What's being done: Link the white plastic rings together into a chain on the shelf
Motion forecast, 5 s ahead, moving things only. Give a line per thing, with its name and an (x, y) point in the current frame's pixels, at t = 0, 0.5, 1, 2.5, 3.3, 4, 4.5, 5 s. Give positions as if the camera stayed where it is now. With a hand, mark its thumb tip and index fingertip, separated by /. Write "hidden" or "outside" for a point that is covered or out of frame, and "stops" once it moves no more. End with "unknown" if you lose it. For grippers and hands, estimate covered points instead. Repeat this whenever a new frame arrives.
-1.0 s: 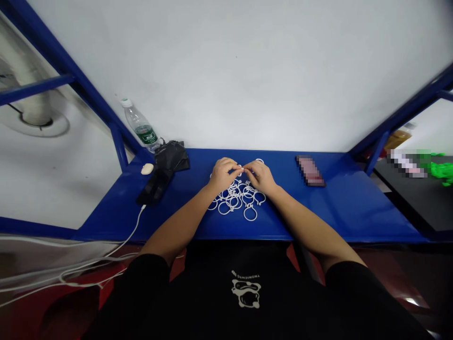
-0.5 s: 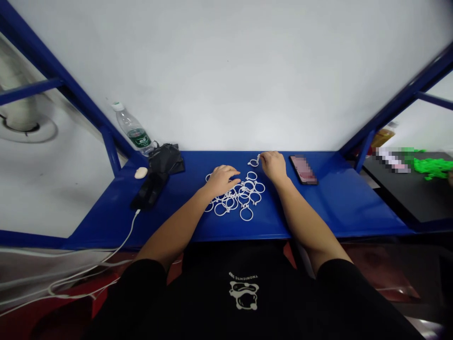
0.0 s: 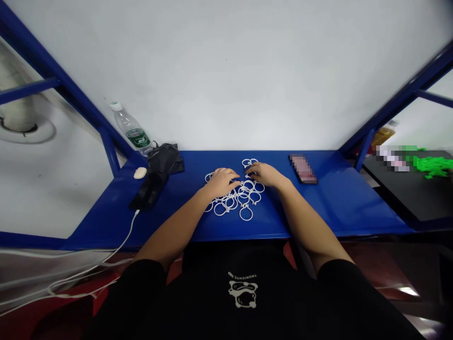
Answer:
white plastic ring: (250, 176) (239, 174) (239, 171) hidden hidden hidden hidden hidden
white plastic ring: (259, 187) (259, 187) (259, 187) hidden (258, 186) (244, 178) (253, 176) (260, 172)
left hand: (240, 182)/(241, 178) (236, 176)/(238, 176) (237, 174)/(239, 175) (237, 173)/(237, 177) (242, 186)/(240, 190) (241, 175)/(240, 179) (239, 177)/(240, 177) (243, 188)/(241, 187)
right hand: (251, 176)/(244, 175) (240, 173)/(237, 173) (243, 168)/(240, 168) (241, 171)/(238, 174) (254, 184)/(259, 183) (242, 174)/(243, 177) (252, 170)/(253, 172) (260, 157)/(261, 159)

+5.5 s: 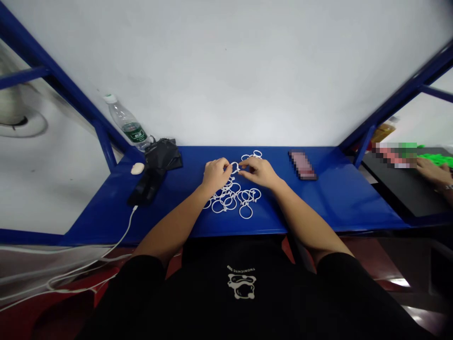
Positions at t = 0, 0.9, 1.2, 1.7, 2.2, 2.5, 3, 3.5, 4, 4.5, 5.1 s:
white plastic ring: (234, 167) (239, 173) (238, 174) (255, 159) hidden hidden hidden hidden hidden hidden hidden
white plastic ring: hidden hidden hidden (230, 178) (235, 171) (236, 171) (238, 169) (257, 155) hidden hidden hidden
white plastic ring: hidden hidden hidden hidden hidden hidden hidden (232, 180) (241, 164) (237, 166) (255, 154)
left hand: (231, 165)/(229, 170) (238, 168)/(239, 169) (238, 168)/(239, 170) (233, 179)/(232, 180) (236, 168)/(236, 168) (236, 166)/(236, 168) (235, 165)/(236, 167) (236, 180)/(235, 180) (236, 167)/(236, 167) (236, 166)/(236, 167) (237, 174)/(238, 170)
right hand: (240, 171)/(238, 167) (242, 168)/(242, 170) (241, 168)/(243, 172) (254, 158)/(257, 160) (239, 168)/(237, 166) (240, 168)/(238, 168) (241, 166)/(241, 168) (260, 154)/(260, 156) (245, 164)/(243, 163) (239, 167)/(237, 166) (256, 156)/(254, 156)

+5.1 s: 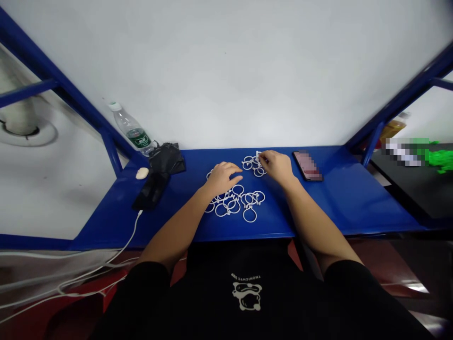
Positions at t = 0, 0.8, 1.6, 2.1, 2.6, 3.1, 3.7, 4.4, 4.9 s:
white plastic ring: (238, 190) (236, 170) (240, 174) (259, 158) hidden hidden hidden hidden hidden
white plastic ring: hidden (253, 198) (253, 198) (253, 198) (245, 175) (245, 174) (259, 156) hidden hidden
white plastic ring: hidden hidden hidden hidden (250, 197) (250, 197) (250, 197) (235, 171) (243, 169)
left hand: (241, 176)/(242, 172) (232, 166)/(233, 168) (240, 171)/(241, 171) (253, 194)/(256, 191) (250, 183)/(245, 175) (245, 174)/(245, 171) (250, 188)/(252, 185) (235, 169)/(238, 162) (240, 168)/(241, 168)
right hand: (259, 158)/(257, 157) (241, 171)/(239, 169) (243, 172)/(242, 174) (261, 157)/(258, 154) (252, 166)/(248, 166) (246, 170)/(247, 173) (260, 158)/(257, 156) (242, 176)/(235, 173) (244, 168)/(244, 169)

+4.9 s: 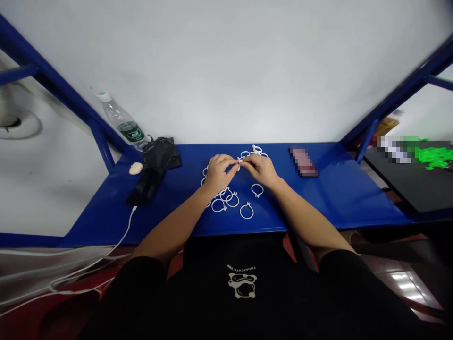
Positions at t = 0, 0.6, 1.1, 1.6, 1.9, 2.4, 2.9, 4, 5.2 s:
white plastic ring: (257, 189) (257, 189) (245, 180) (241, 168) (239, 171) (239, 170) (253, 156) hidden hidden
white plastic ring: hidden hidden hidden hidden hidden hidden hidden (230, 168) (240, 166)
left hand: (237, 164)/(238, 163) (243, 173)/(243, 175) (248, 186)/(245, 187) (241, 168)/(242, 161) (240, 166)/(242, 166) (239, 167)/(242, 167) (219, 160)/(217, 160) (228, 160)/(231, 163) (238, 165)/(240, 163)
right hand: (241, 163)/(240, 164) (247, 159)/(250, 164) (251, 154)/(254, 159) (244, 165)/(241, 165) (243, 167)/(242, 170) (243, 168)/(243, 171) (254, 154)/(255, 157) (240, 169)/(234, 167) (242, 166)/(240, 167)

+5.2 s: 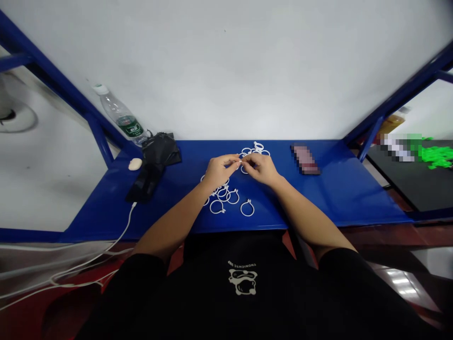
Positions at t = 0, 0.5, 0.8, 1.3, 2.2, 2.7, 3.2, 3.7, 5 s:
white plastic ring: (241, 163) (253, 154) hidden hidden hidden hidden hidden hidden hidden
white plastic ring: hidden hidden (221, 177) (239, 163) (239, 163) (254, 154) hidden hidden hidden
white plastic ring: hidden hidden hidden hidden hidden (224, 177) (229, 161) (235, 164) (241, 156)
left hand: (239, 162)/(241, 160) (219, 164)/(223, 165) (219, 171)/(217, 172) (238, 162)/(239, 162) (238, 162)/(239, 163) (227, 175)/(221, 170) (227, 158)/(226, 164) (232, 163)/(233, 166) (232, 161)/(232, 160)
right hand: (243, 163)/(241, 164) (254, 153)/(250, 153) (250, 158)/(246, 159) (241, 164)/(239, 165) (241, 165)/(239, 164) (256, 151)/(254, 148) (235, 172)/(231, 162) (236, 168)/(232, 166) (246, 157)/(240, 155)

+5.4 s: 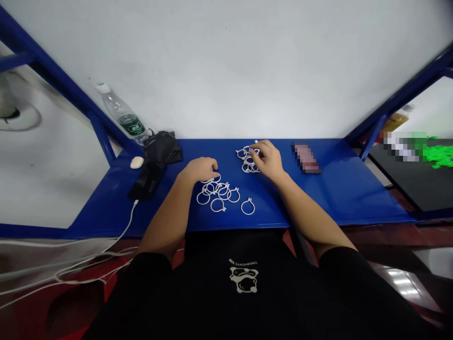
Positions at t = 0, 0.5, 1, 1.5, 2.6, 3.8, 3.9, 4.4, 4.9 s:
white plastic ring: (214, 177) (230, 159) (238, 165) (242, 158) hidden hidden hidden hidden hidden
white plastic ring: hidden hidden hidden hidden (234, 167) (241, 164) (241, 164) (251, 155) hidden
white plastic ring: hidden hidden hidden hidden hidden hidden hidden (220, 165) (233, 166)
left hand: (217, 175)/(216, 172) (226, 162)/(229, 155) (237, 164)/(241, 158) (233, 163)/(237, 155) (236, 161)/(236, 163) (239, 161)/(240, 163) (239, 161)/(240, 161) (224, 161)/(220, 160) (232, 160)/(232, 162)
right hand: (251, 150)/(248, 148) (235, 169)/(232, 164) (241, 163)/(238, 163) (245, 157)/(242, 157) (239, 165)/(236, 165) (242, 163)/(240, 164) (242, 163)/(241, 164) (250, 152)/(249, 151) (240, 162)/(237, 160)

